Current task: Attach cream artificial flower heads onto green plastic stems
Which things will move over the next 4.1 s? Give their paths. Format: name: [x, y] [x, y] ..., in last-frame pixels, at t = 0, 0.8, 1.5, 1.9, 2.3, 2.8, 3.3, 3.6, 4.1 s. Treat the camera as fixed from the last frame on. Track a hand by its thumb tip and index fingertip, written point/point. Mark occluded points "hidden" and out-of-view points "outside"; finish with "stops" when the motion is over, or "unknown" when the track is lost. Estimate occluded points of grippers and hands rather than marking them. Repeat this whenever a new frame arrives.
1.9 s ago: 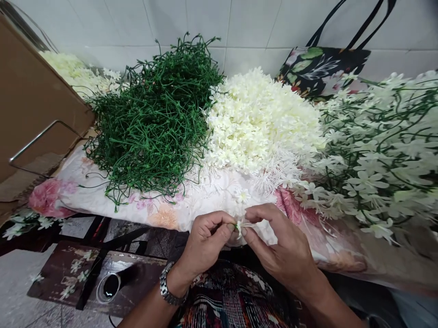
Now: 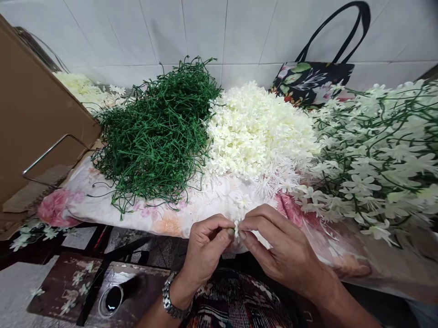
green plastic stem: [231, 232] [229, 225] [232, 236] [224, 218] [234, 195] [225, 204] [218, 213] [235, 211] [232, 211]
cream flower head: [237, 230] [233, 223] [211, 241] [209, 222] [237, 193] [230, 198] [220, 207] [224, 212] [217, 212]
cream flower head: [242, 204] [242, 204] [242, 204] [242, 204] [244, 200] [246, 204] [240, 209] [247, 213] [244, 213]
left hand: [234, 228]/[236, 238] [231, 221]/[230, 238] [235, 234]/[232, 237] [226, 219]/[226, 223] [236, 199]/[245, 195] [241, 200]/[239, 205] [238, 207]/[234, 211] [241, 210]/[240, 216] [236, 210]/[235, 214]
right hand: [245, 230]/[239, 235] [240, 222]/[234, 227] [250, 231]/[237, 235] [274, 206]/[262, 208] [279, 207]/[272, 214] [278, 211]/[268, 206] [274, 216]/[272, 221] [265, 213]/[258, 216] [266, 207]/[264, 216]

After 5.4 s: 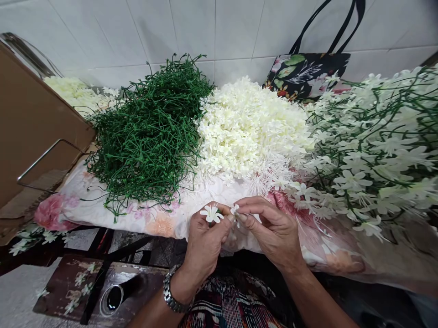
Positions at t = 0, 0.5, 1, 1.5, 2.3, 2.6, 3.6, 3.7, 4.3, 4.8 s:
green plastic stem: [223, 216] [221, 216] [214, 211] [209, 215] [227, 225] [225, 226] [219, 222] [220, 222] [225, 228] [224, 226]
cream flower head: [211, 214] [209, 214] [206, 214] [200, 223] [213, 236] [218, 238] [212, 225] [212, 227] [219, 233] [226, 232]
cream flower head: [235, 212] [233, 216] [228, 214] [239, 216] [233, 221] [229, 222] [225, 219] [227, 221] [229, 225] [232, 227]
left hand: [236, 215]/[231, 222] [235, 217]/[227, 222] [227, 218]/[221, 200] [219, 214]/[225, 220] [223, 225]/[232, 234] [220, 231]/[224, 243] [220, 224]/[219, 235] [222, 225]/[218, 238] [222, 230]/[227, 241] [218, 235]/[221, 241]
right hand: [242, 213]/[237, 216] [237, 218]/[234, 219] [229, 230]/[229, 199] [240, 215]/[239, 216] [241, 222]/[233, 227] [239, 221]/[233, 229] [230, 223]/[222, 219] [230, 228]/[224, 214] [237, 224]/[230, 229] [239, 223]/[230, 232]

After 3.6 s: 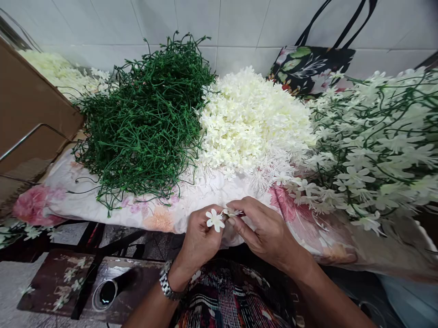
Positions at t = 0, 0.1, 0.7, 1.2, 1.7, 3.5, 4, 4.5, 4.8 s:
cream flower head: [215, 220] [215, 221] [222, 227] [229, 227] [216, 222] hidden hidden hidden hidden
cream flower head: [229, 213] [231, 215] [233, 220] [235, 221] [232, 218] hidden hidden hidden hidden
left hand: [223, 219]/[223, 230] [225, 220]/[221, 233] [225, 224]/[231, 235] [220, 229]/[224, 235] [225, 221]/[227, 231] [226, 215]/[235, 201] [212, 203]/[224, 202] [211, 196]/[224, 197] [211, 199]/[224, 198]
right hand: [234, 217]/[226, 213] [235, 223]/[228, 209] [241, 219]/[234, 223] [242, 218]/[233, 227] [243, 219]/[235, 223] unknown

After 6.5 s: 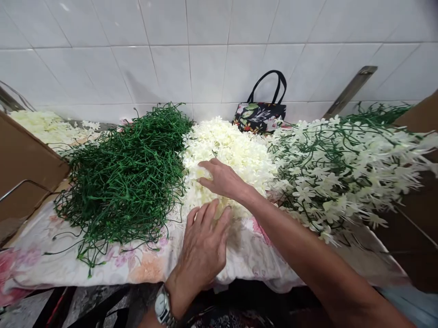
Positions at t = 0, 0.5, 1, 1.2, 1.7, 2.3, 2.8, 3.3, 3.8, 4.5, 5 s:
cream flower head: hidden hidden hidden hidden hidden hidden hidden hidden hidden [236, 240] [226, 247]
left hand: [218, 233]/[229, 214] [265, 219]/[271, 204] [232, 199]/[239, 189] [227, 197]/[235, 188] [221, 195]/[234, 184] [234, 206]/[242, 198] [208, 230]/[222, 227] [234, 244]/[242, 251] [246, 248]/[251, 256] [236, 239]/[239, 243] [226, 247]/[220, 246]
right hand: [202, 178]/[200, 165] [233, 161]/[232, 142] [265, 197]/[261, 202] [250, 199]/[245, 189] [252, 213]/[246, 213] [251, 194]/[251, 196] [262, 224]/[257, 229] [255, 226]/[255, 236] [264, 230]/[257, 236] [268, 232]/[264, 239] [233, 246]/[232, 252]

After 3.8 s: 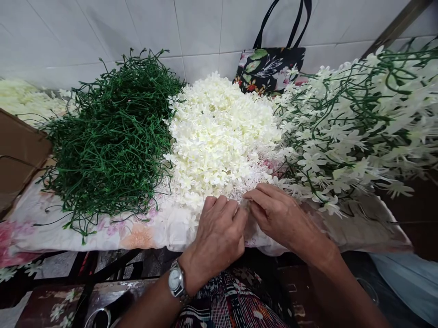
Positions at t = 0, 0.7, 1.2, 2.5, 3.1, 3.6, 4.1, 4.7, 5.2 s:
cream flower head: hidden [220, 211] [206, 219] [202, 226] [196, 220] [201, 221] [207, 214] [199, 235] [198, 243]
green plastic stem: hidden hidden hidden hidden hidden hidden [121, 214] [171, 238] [184, 254]
left hand: [234, 218]/[239, 225] [221, 210]/[223, 214] [205, 219]/[202, 218] [198, 226]/[202, 229] [193, 224]/[198, 219] [131, 195]/[143, 198] [139, 206]/[150, 203] [173, 244]/[181, 242] [186, 242]/[191, 247]
right hand: [255, 201]/[247, 207] [258, 202]/[253, 209] [215, 218]/[213, 223] [204, 227]/[200, 226] [198, 227]/[198, 229] [203, 220]/[203, 224] [209, 216]/[209, 220] [197, 230]/[204, 238] [198, 237]/[202, 247]

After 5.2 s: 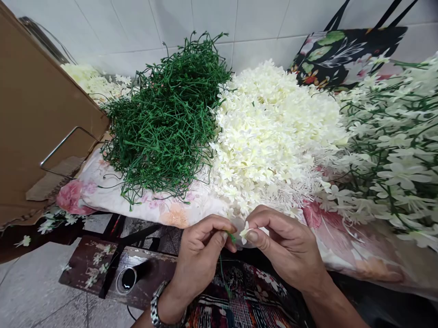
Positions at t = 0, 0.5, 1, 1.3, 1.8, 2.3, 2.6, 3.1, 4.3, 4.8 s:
cream flower head: [245, 234] [246, 237] [244, 235] [242, 228] [242, 228] [244, 232] [246, 231] [243, 224] [243, 227] [220, 205]
green plastic stem: [227, 241] [237, 240] [238, 237] [237, 231] [235, 230] [237, 233] [240, 231] [239, 225] [237, 225] [217, 220]
left hand: [229, 230]/[236, 236] [236, 235]/[252, 234] [234, 236]/[247, 246] [236, 230]/[241, 248] [236, 229]/[237, 245] [238, 232]/[243, 247] [237, 230]/[247, 244] [235, 225]/[241, 245] [241, 225]/[243, 235] [227, 210]/[215, 208]
right hand: [247, 228]/[249, 239] [250, 236]/[252, 246] [250, 238]/[247, 245] [247, 229]/[243, 237] [244, 234]/[244, 230] [254, 235]/[248, 229] [254, 229]/[249, 234] [251, 224]/[243, 227] [254, 230]/[245, 234] [247, 248]/[245, 231]

